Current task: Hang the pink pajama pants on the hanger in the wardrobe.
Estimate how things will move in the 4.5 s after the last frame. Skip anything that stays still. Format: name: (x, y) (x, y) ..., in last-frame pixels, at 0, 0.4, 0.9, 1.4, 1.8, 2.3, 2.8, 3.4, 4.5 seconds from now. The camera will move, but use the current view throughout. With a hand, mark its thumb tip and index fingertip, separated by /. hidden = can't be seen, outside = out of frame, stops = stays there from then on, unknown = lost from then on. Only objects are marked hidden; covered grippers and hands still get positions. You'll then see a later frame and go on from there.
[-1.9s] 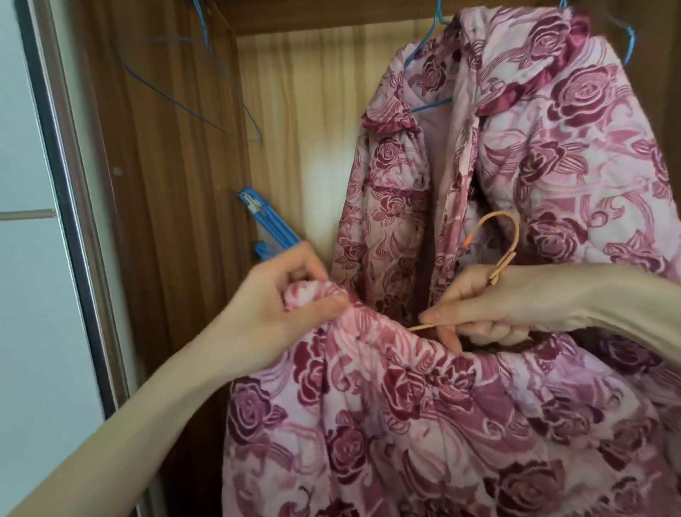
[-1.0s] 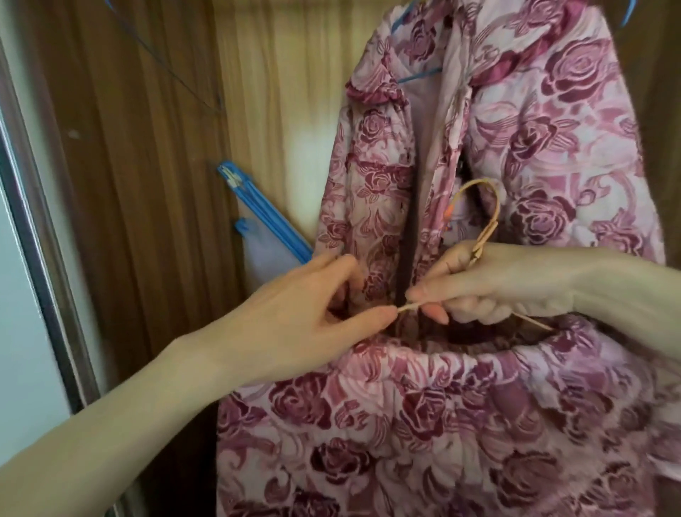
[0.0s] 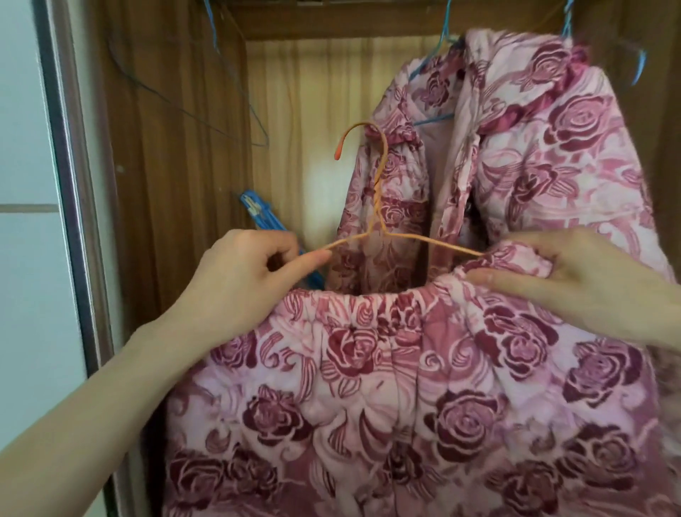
pink floral pajama pants: (399, 453) (417, 352) (397, 262) (400, 205) (395, 192) (420, 184) (384, 213) (391, 245) hidden
orange wire hanger: (378, 231) (394, 89) (394, 5) (379, 4) (387, 6) (392, 26) (360, 45) (386, 44) hidden
left hand: (327, 247)/(277, 281) (340, 142)/(320, 133) (388, 108)/(348, 75) (376, 73)/(332, 66) (391, 76)/(353, 71) (415, 84)/(381, 80) (372, 98)/(351, 93) (369, 143)/(362, 119) unknown
right hand: (474, 273)/(497, 282) (477, 109)/(566, 127) (452, 17)/(513, 33) (419, 4)/outside outside (430, 3)/outside (383, 62)/(417, 34) (395, 196)/(414, 151) unknown

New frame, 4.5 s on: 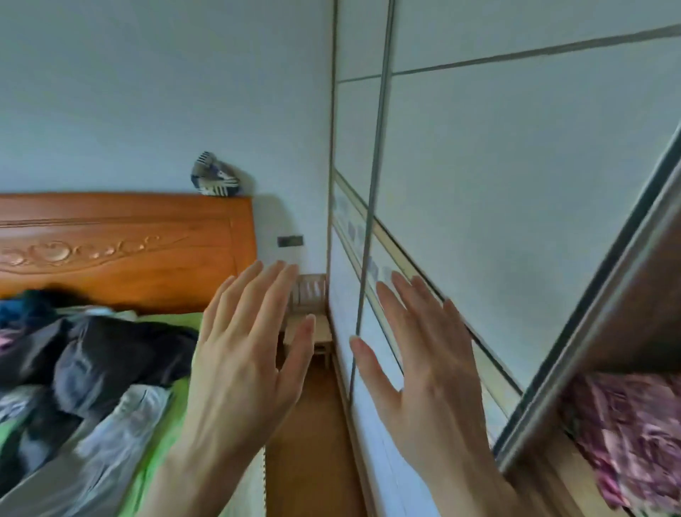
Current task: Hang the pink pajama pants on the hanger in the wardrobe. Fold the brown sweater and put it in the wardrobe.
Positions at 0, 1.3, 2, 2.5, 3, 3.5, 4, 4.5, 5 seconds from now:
left hand: (305, 317)/(290, 272) outside outside outside outside outside outside unknown
right hand: (362, 335)/(382, 286) outside outside outside outside outside outside outside outside

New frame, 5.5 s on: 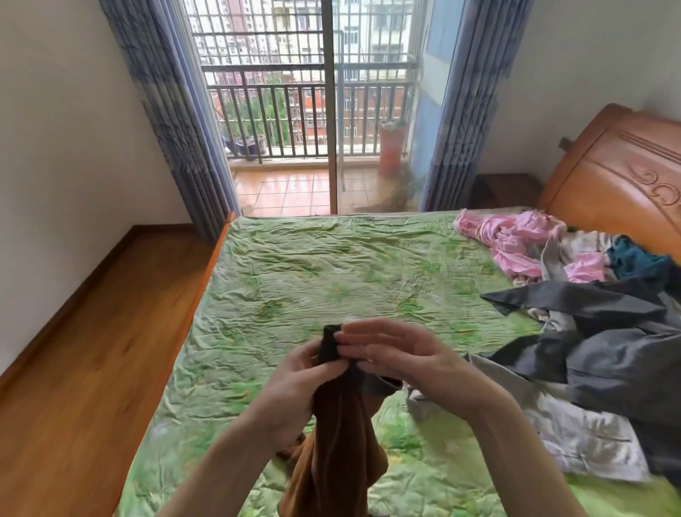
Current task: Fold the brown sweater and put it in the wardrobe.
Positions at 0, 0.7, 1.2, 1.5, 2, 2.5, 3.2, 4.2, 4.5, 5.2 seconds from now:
brown sweater with gray trim: (340, 453) (305, 478) (265, 479) (287, 431) (316, 383) (310, 409) (298, 346) (332, 440) (369, 508) (335, 465)
left hand: (351, 366)/(360, 348) (306, 358)/(322, 346) (226, 334)/(244, 315) (191, 323)/(207, 316) (202, 294)/(201, 299) (224, 303)/(224, 305) (217, 277)/(216, 262) (201, 332)/(209, 331) (250, 350)/(243, 366) (268, 355)/(253, 370)
right hand: (372, 347)/(349, 331) (347, 397)/(341, 345) (322, 425)/(319, 411) (377, 351)/(395, 344) (390, 302)/(408, 303) (427, 250)/(418, 253) (421, 257)/(421, 251) unknown

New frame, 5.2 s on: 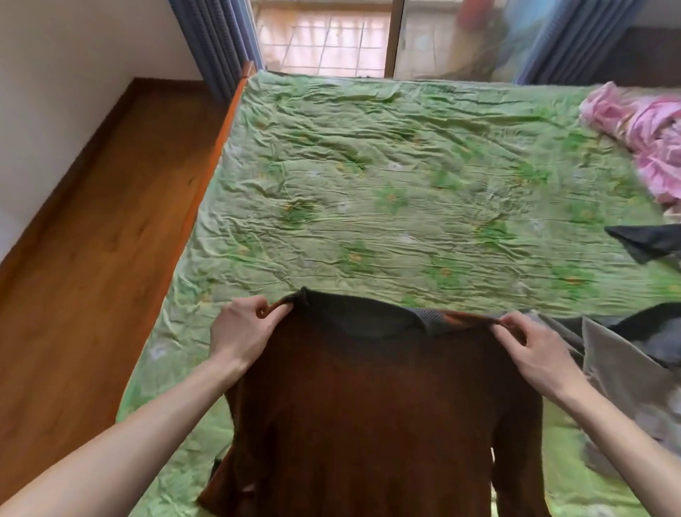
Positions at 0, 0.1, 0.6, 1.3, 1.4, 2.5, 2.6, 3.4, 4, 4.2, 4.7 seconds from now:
brown sweater with gray trim: (378, 453) (383, 426) (380, 396) (380, 396) (380, 396) (380, 396) (372, 419) (391, 416) (440, 418) (395, 407) (416, 411)
left hand: (291, 304)/(266, 327) (303, 288)/(281, 308) (335, 281)/(326, 265) (369, 330)/(361, 304) (382, 351)/(376, 323) (455, 407)/(451, 376) (459, 410)/(457, 379) (491, 410)/(519, 382) (521, 393)/(533, 369) (511, 401)/(511, 382) (553, 408)/(541, 393)
right hand: (491, 331)/(493, 335) (474, 309)/(483, 316) (444, 286)/(448, 277) (410, 332)/(416, 309) (414, 352)/(423, 330) (497, 440)/(511, 416) (502, 440)/(508, 429) (582, 475)/(579, 431) outside/(680, 428) (620, 476)/(626, 447) (668, 449)/outside

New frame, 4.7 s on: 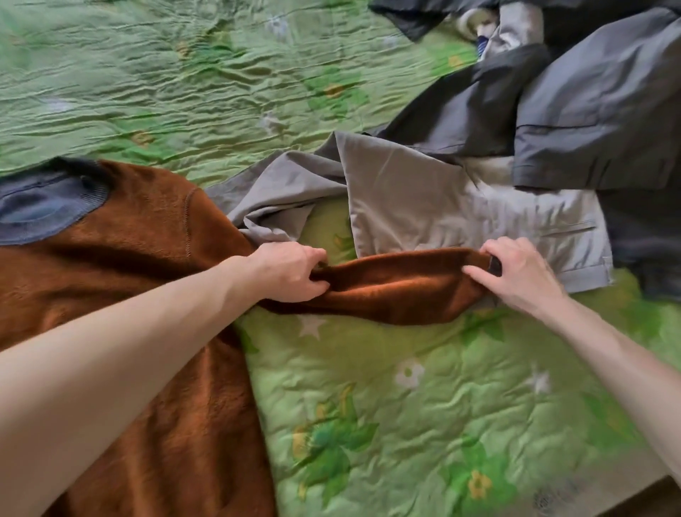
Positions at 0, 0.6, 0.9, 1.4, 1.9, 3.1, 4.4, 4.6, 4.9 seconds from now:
brown sweater with gray trim: (96, 389) (91, 362) (101, 342) (96, 331) (102, 366) (30, 423) (67, 403) (47, 406) (16, 423)
left hand: (329, 279)/(320, 265) (336, 142)/(322, 135) (302, 199)/(274, 210) (255, 168)/(236, 160) (291, 226)/(280, 184) outside outside outside outside
right hand: (464, 267)/(483, 267) (533, 188)/(540, 195) (536, 168)/(528, 170) (524, 169)/(529, 181) (524, 191)/(529, 201) (198, 215)/(216, 192) (153, 215)/(158, 188) (96, 286)/(97, 245) (112, 270)/(125, 223)

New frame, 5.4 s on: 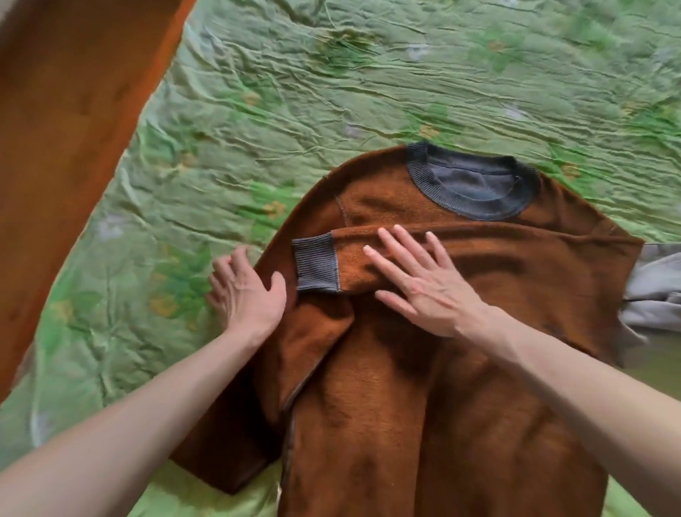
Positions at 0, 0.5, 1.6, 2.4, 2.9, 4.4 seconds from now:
brown sweater with gray trim: (447, 368) (431, 362) (260, 378) (287, 397) (377, 380) (437, 350)
left hand: (276, 275)/(248, 257) (245, 265)/(251, 270) outside outside/(8, 352) (145, 279)/(170, 288) (331, 193)/(325, 170)
right hand: (381, 294)/(371, 251) (317, 249)/(305, 208) (258, 251)/(261, 208) (212, 332)/(191, 292) (163, 370)/(158, 323) (580, 269)/(579, 280)

